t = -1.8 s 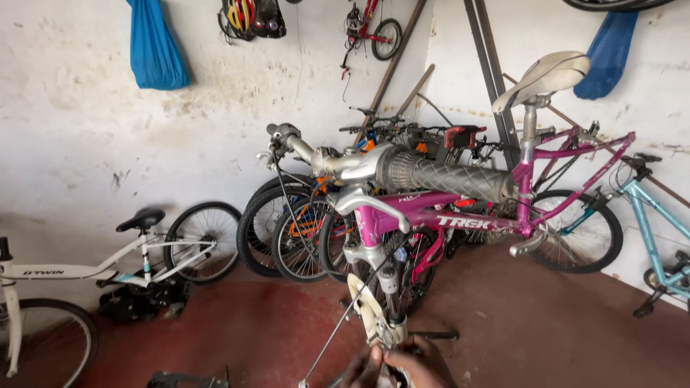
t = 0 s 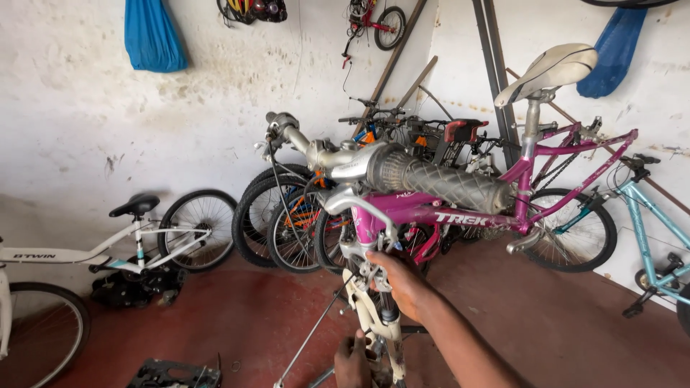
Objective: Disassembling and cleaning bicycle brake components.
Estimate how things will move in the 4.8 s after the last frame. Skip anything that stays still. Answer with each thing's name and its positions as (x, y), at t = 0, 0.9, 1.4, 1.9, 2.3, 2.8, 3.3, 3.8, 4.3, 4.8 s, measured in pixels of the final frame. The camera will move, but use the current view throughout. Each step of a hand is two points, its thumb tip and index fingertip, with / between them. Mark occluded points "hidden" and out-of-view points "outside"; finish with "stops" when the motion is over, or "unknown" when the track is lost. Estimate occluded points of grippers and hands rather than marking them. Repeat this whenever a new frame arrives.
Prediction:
silver handlebar and cream fork assembly: (321, 157) (326, 162) (329, 158) (329, 158) (338, 159) (346, 163) (349, 160) stops
bunch of silver brake arms: (377, 277) (395, 259) (346, 327) (295, 313) (344, 239) (355, 254) stops
stained white rag: hidden hidden hidden hidden hidden (334, 314) (342, 324) (343, 325) (343, 332) (343, 332)
right hand: (370, 255)/(361, 257) (391, 265)/(385, 260) (400, 301)/(401, 292) (402, 256)/(409, 269) (402, 232)/(393, 263) (436, 294)/(423, 309) (416, 324)/(406, 332) (407, 333)/(414, 337) (416, 327)/(407, 336) (425, 325)/(408, 340)

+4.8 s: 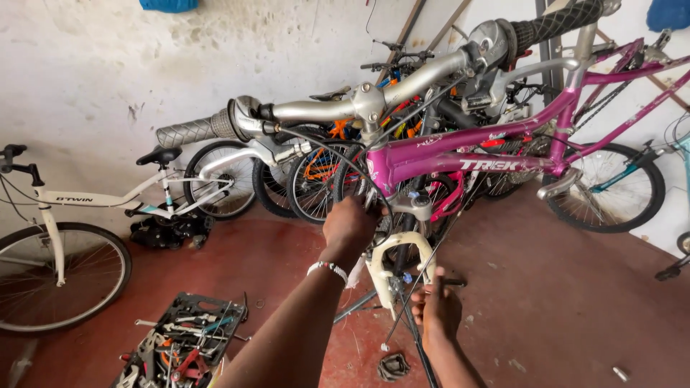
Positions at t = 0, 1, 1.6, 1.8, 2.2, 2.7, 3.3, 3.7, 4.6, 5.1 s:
right hand: (439, 272)/(421, 286) (436, 274)/(420, 275) (434, 272)/(423, 279) (434, 270)/(426, 286) (428, 274)/(425, 280) (425, 270)/(426, 282) (440, 274)/(421, 283) (441, 271)/(421, 284) (429, 259)/(432, 262) (443, 258)/(442, 270)

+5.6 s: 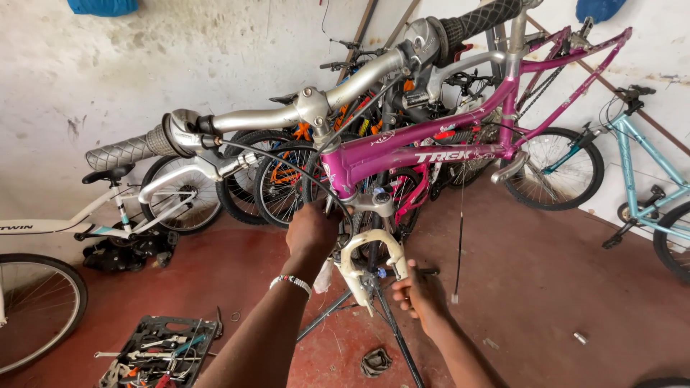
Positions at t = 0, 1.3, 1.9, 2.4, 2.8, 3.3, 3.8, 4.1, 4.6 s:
right hand: (410, 262)/(396, 283) (402, 270)/(397, 285) (412, 269)/(394, 287) (397, 274)/(394, 283) (406, 276)/(391, 284) (409, 272)/(393, 283) (410, 273)/(392, 286) (398, 273)/(397, 287) (395, 272)/(395, 288)

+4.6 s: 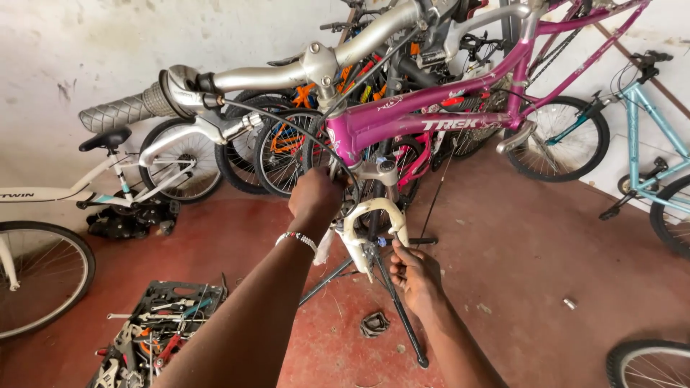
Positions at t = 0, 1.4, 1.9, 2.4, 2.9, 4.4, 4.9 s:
right hand: (397, 237)/(396, 252) (369, 253)/(365, 254) (369, 248)/(362, 251) (369, 244)/(352, 264) (368, 246)/(356, 263) (371, 252)/(361, 257) (369, 252)/(366, 258)

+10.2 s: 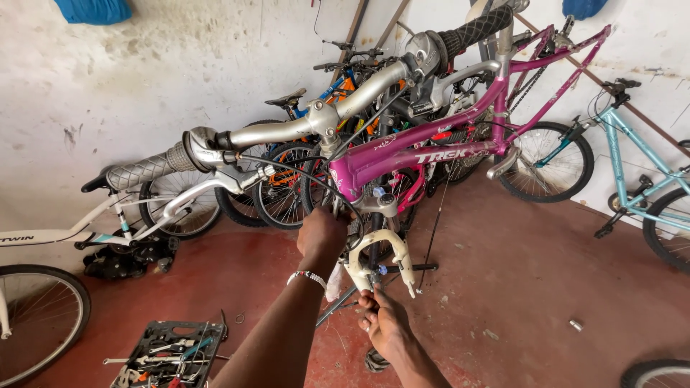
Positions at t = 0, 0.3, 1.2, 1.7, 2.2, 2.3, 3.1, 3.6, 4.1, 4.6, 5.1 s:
silver handlebar and cream fork assembly: (322, 119) (321, 118) (325, 119) (323, 118) (322, 112) (326, 114) (321, 96) stops
bunch of silver brake arms: (336, 209) (336, 207) (339, 207) (337, 208) (325, 228) (321, 231) (293, 359) (289, 331) (334, 327) (336, 316) (338, 312)
stained white rag: (334, 283) (334, 283) (337, 283) (335, 284) (350, 275) (354, 274) (337, 316) (345, 322) (355, 339) (348, 309) (345, 357)
left hand: (348, 214)/(338, 225) (347, 214)/(338, 224) (352, 212)/(341, 223) (350, 211)/(340, 224) (338, 215)/(335, 208) (331, 218)/(333, 208) (286, 344)/(294, 336) (288, 316)/(296, 298) (339, 296)/(352, 293) (333, 280)/(345, 284) (336, 279)/(348, 288)
right hand: (378, 285)/(369, 292) (370, 290)/(373, 294) (377, 282)/(372, 290) (372, 289)/(376, 298) (375, 283)/(360, 293) (372, 284)/(363, 290) (392, 260)/(384, 259) (376, 257)/(369, 263) (360, 266)/(358, 275) (353, 275)/(356, 243) (341, 300)/(340, 264)

